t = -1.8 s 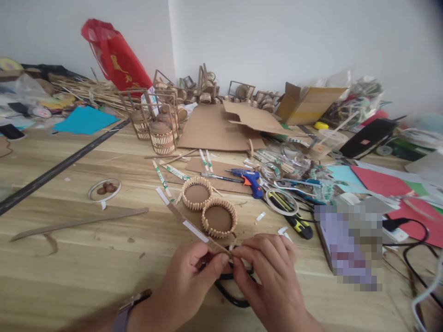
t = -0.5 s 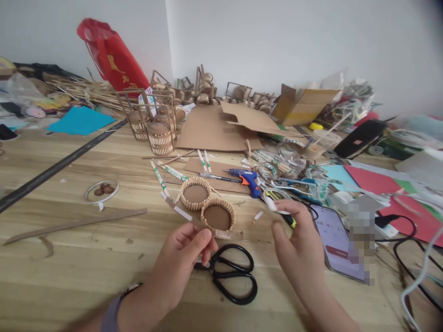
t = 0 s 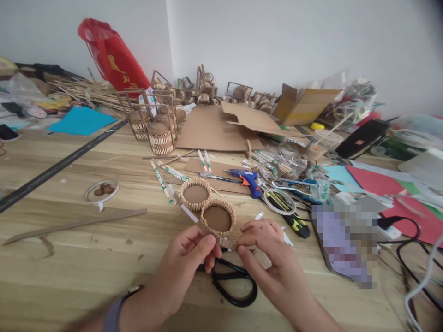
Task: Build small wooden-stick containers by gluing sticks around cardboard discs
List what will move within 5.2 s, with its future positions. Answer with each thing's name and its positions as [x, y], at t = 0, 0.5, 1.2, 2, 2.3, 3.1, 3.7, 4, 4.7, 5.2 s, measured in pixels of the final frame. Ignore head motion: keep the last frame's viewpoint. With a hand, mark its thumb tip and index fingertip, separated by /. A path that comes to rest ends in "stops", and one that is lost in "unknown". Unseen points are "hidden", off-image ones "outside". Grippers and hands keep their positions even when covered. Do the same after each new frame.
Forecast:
long brown cardboard strip: [220, 241] [225, 248] [237, 227] [244, 250] [250, 246] [217, 245] [218, 246] [219, 246] [244, 240] [252, 247]
white tape backing piece: [189, 213] [193, 213] [206, 219] [227, 244] [226, 240] [233, 251] hidden hidden [271, 214] hidden
white tape backing piece: [170, 189] [169, 196] [166, 206] [188, 227] [187, 227] [194, 234] [196, 236] [196, 236] [184, 224] [190, 226]
left hand: [221, 236]/[218, 249] [224, 243]/[219, 249] [201, 213]/[191, 225] [223, 239]/[219, 254] [221, 236]/[216, 254] [227, 246]/[219, 268] [228, 248]/[222, 269] [228, 249]/[219, 270] [218, 233]/[210, 248] [219, 234]/[212, 246]
right hand: [242, 242]/[239, 254] [243, 244]/[242, 259] [259, 225]/[261, 237] [241, 241]/[245, 259] [240, 237]/[236, 246] [234, 241]/[227, 255] [233, 246]/[228, 251] [232, 248]/[228, 254] [281, 215]/[278, 219] [248, 249]/[239, 238]

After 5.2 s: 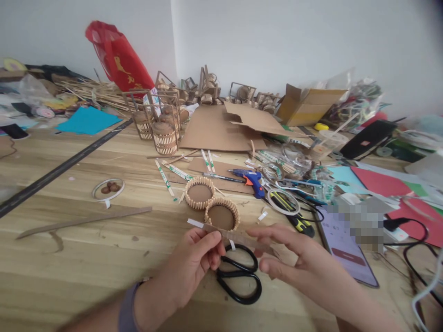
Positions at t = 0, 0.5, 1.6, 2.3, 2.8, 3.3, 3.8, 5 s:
long brown cardboard strip: [258, 244] [273, 238] [256, 254] [252, 254] [249, 257] [302, 260] [303, 249] [277, 253]
white tape backing piece: [195, 223] [222, 232] [230, 248] [231, 248] [229, 253] hidden hidden hidden
left hand: [224, 231]/[217, 244] [225, 230]/[216, 244] [234, 248]/[226, 257] [234, 249]/[227, 254] [230, 253]/[226, 256] [231, 259]/[225, 261] [229, 263]/[225, 263] [219, 243]/[209, 240]
right hand: [253, 247]/[244, 236] [282, 242]/[267, 231] [243, 243]/[233, 242] [241, 244]/[232, 253] [235, 245]/[230, 255] [234, 249]/[229, 257] [235, 248]/[230, 260] [323, 205]/[318, 199]

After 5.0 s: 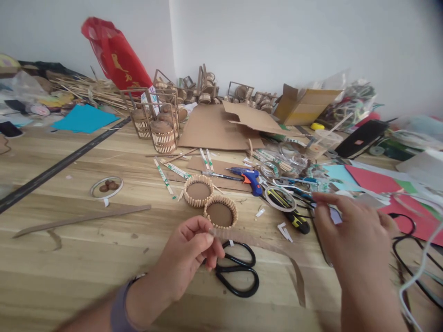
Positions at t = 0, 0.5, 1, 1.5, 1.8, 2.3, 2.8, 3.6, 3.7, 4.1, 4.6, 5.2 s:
long brown cardboard strip: [273, 246] [261, 240] [273, 303] [270, 255] [267, 262] [257, 272] [269, 268] [262, 275] [262, 275] [264, 275] [287, 295] [251, 275]
round wooden-stick container: [220, 214] [220, 214] [218, 215] [225, 223] [225, 220] [213, 220] [216, 222] [221, 225] [223, 227] [229, 238] [231, 268] [232, 270]
left hand: [218, 237]/[208, 236] [214, 223]/[206, 229] [197, 210]/[194, 208] [215, 221]/[202, 204] [221, 240]/[215, 204] [230, 248]/[198, 198] unknown
right hand: [318, 201]/[313, 196] [248, 228]/[244, 235] [226, 233]/[228, 243] [232, 214]/[233, 221] [234, 211]/[235, 221] [239, 237]/[243, 245] [255, 233]/[264, 243] [246, 236]/[250, 244] [244, 233]/[249, 243] [240, 233]/[245, 242] [247, 251]/[252, 263] [257, 274]/[282, 287]

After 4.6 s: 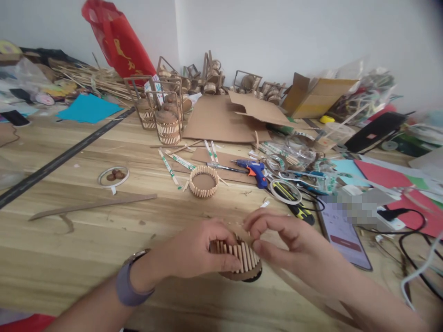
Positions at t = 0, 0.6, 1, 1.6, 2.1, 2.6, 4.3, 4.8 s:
long brown cardboard strip: [294, 281] [257, 261] [256, 256] [249, 253] [247, 253] [251, 251] [256, 233] [260, 239]
round wooden-stick container: [237, 255] [238, 257] [237, 257] [236, 258] [236, 257] [236, 257] [243, 237] [245, 242]
left hand: [248, 268]/[244, 263] [234, 254]/[234, 264] [234, 251]/[234, 263] [234, 249]/[235, 266] [251, 274]/[240, 266] [238, 250]/[221, 266] [270, 252]/[236, 255] [269, 255]/[235, 254]
right hand: [254, 239]/[259, 251] [263, 261]/[287, 274] [259, 256]/[283, 267] [250, 250]/[281, 255] [247, 247]/[279, 253] [258, 245]/[268, 254] [259, 223]/[263, 240] [263, 231]/[268, 247]

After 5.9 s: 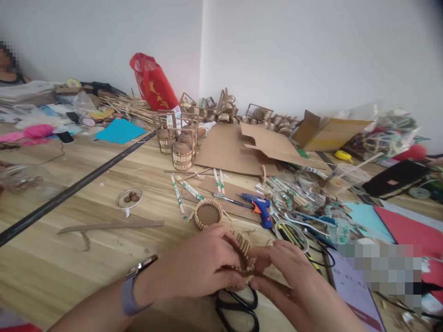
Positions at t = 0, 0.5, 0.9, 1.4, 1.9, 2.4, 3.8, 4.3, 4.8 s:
long brown cardboard strip: [249, 273] [277, 269] [256, 265] [323, 263] [316, 259] [256, 264] [247, 275] [248, 276] [249, 272]
round wooden-stick container: [232, 255] [235, 244] [237, 250] [238, 251] [238, 249] [237, 251] [239, 257] [238, 254] [237, 253]
left hand: [253, 291]/[242, 290] [244, 275]/[231, 278] [245, 276]/[230, 280] [253, 273]/[227, 281] [244, 273]/[227, 278] [246, 268]/[244, 278] [246, 273]/[235, 281] [243, 267]/[241, 280] [238, 269]/[229, 280]
right hand: [254, 273]/[247, 263] [264, 265]/[261, 260] [263, 259]/[251, 256] [261, 260]/[249, 265] [266, 260]/[252, 264] [253, 263]/[245, 258] [254, 267]/[250, 278] [254, 269]/[245, 261] [257, 263]/[249, 268]

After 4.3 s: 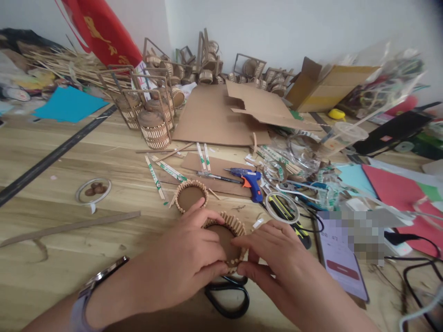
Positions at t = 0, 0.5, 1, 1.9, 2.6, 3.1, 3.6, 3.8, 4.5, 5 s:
long brown cardboard strip: [235, 269] [237, 264] [238, 261] [237, 261] [235, 267] [239, 258] [241, 260] [238, 265] [237, 265] [240, 263]
round wooden-stick container: [224, 244] [222, 243] [223, 241] [223, 242] [224, 242] [222, 235] [224, 242] [224, 244] [227, 247] [228, 247]
left hand: [229, 262]/[227, 276] [224, 264]/[213, 278] [224, 260]/[214, 274] [222, 260]/[212, 272] [234, 266]/[230, 275] [227, 258]/[218, 273] [226, 264]/[218, 280] [224, 266]/[215, 285] [231, 262]/[226, 276] [230, 264]/[216, 280]
right hand: [243, 257]/[232, 251] [247, 250]/[237, 257] [248, 247]/[232, 243] [250, 249]/[240, 259] [244, 256]/[234, 268] [258, 254]/[247, 242] [252, 248]/[239, 248] [250, 249]/[242, 259] [249, 251]/[239, 264] [253, 251]/[238, 248]

